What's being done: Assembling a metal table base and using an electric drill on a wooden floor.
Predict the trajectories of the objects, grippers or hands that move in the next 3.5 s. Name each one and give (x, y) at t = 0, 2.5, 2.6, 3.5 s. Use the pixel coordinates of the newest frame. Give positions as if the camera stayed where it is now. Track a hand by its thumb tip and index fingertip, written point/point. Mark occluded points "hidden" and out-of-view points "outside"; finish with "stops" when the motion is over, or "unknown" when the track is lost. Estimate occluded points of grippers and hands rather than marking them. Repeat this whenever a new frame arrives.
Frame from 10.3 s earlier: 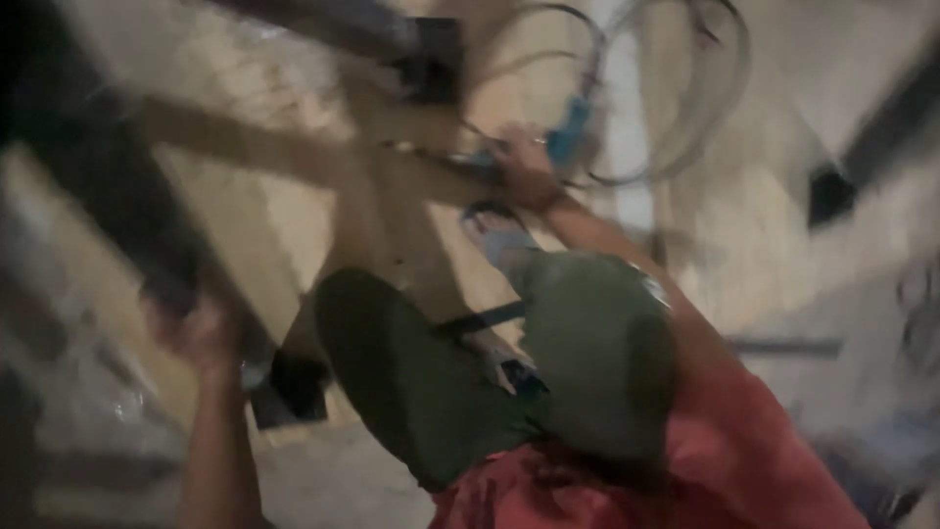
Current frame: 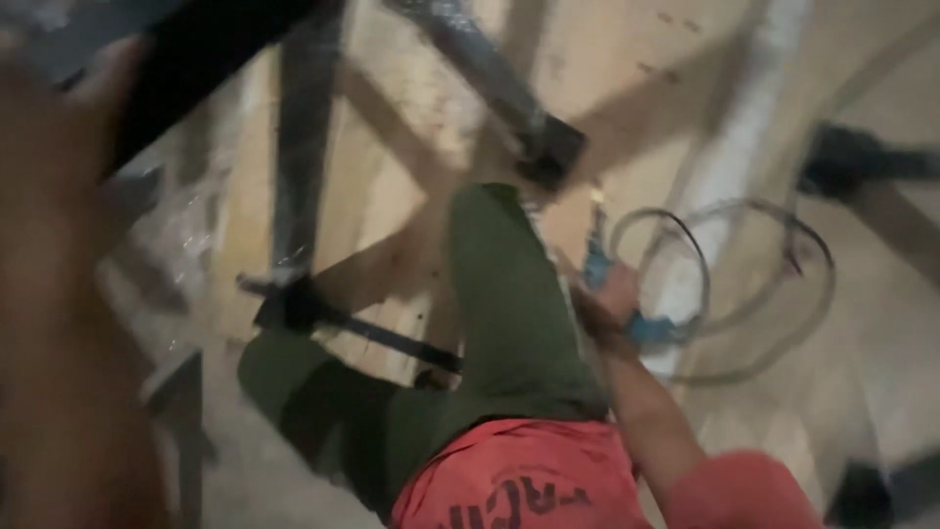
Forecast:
teal corded electric drill: (605, 287) (581, 272) (581, 271) hidden
right hand: (572, 276)/(609, 271) (582, 268)/(591, 251) (577, 271)/(593, 248) unknown

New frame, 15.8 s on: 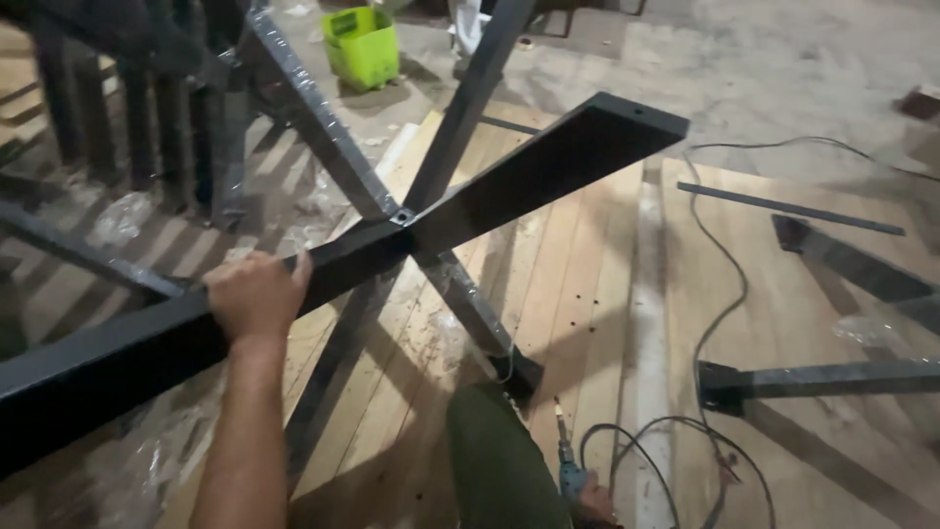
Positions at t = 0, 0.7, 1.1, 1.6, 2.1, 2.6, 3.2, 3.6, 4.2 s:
left hand: (306, 258)/(257, 273) (299, 264)/(242, 285) (291, 272)/(234, 292) (290, 272)/(234, 295) (288, 277)/(231, 301) (283, 283)/(233, 303) (276, 287)/(220, 310) stops
right hand: (582, 486)/(594, 467) (567, 497)/(598, 469) (558, 504)/(596, 471) stops

